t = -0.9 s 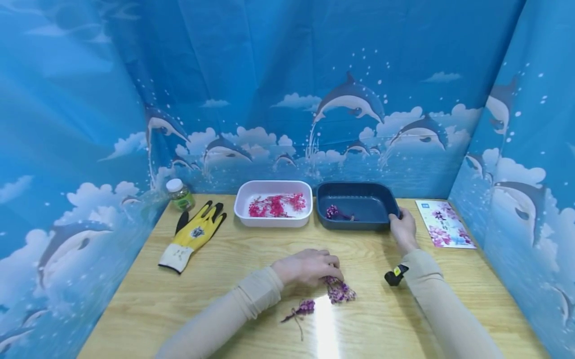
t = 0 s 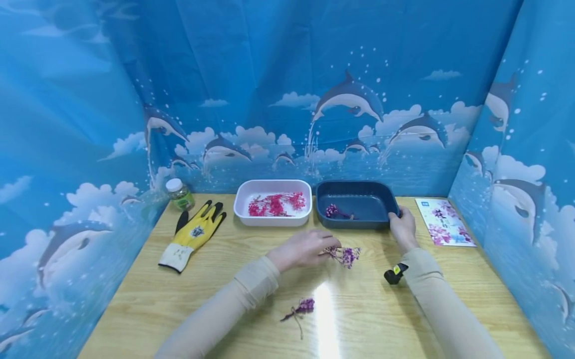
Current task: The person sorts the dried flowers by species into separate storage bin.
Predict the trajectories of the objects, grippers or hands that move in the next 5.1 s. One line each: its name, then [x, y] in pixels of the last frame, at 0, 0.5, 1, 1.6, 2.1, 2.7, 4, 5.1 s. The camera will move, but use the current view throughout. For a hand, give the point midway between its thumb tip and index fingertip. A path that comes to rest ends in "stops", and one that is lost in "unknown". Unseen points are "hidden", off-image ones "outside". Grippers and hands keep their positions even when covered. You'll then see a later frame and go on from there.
branching purple dried flower sprig: [344, 255] [347, 227] [353, 209] [355, 199] [355, 198] [355, 195] [349, 201] [349, 201]
left hand: [335, 253] [336, 228] [341, 209] [343, 198] [345, 197] [342, 194] [333, 198] [324, 261]

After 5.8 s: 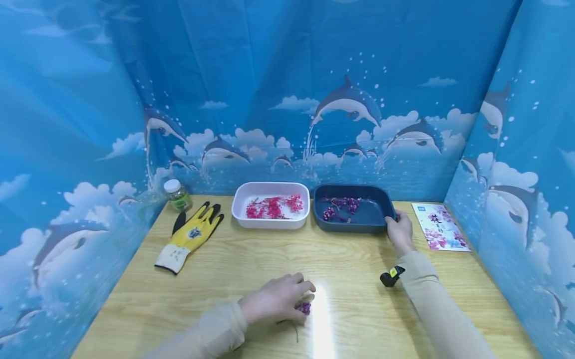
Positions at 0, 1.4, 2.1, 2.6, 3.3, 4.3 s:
compact purple dried flower bunch with twine: [302, 309] [327, 262] [343, 228] [349, 210] [357, 200] [366, 215]
left hand: [311, 308] [333, 261] [348, 230] [354, 212] [361, 202] [364, 198]

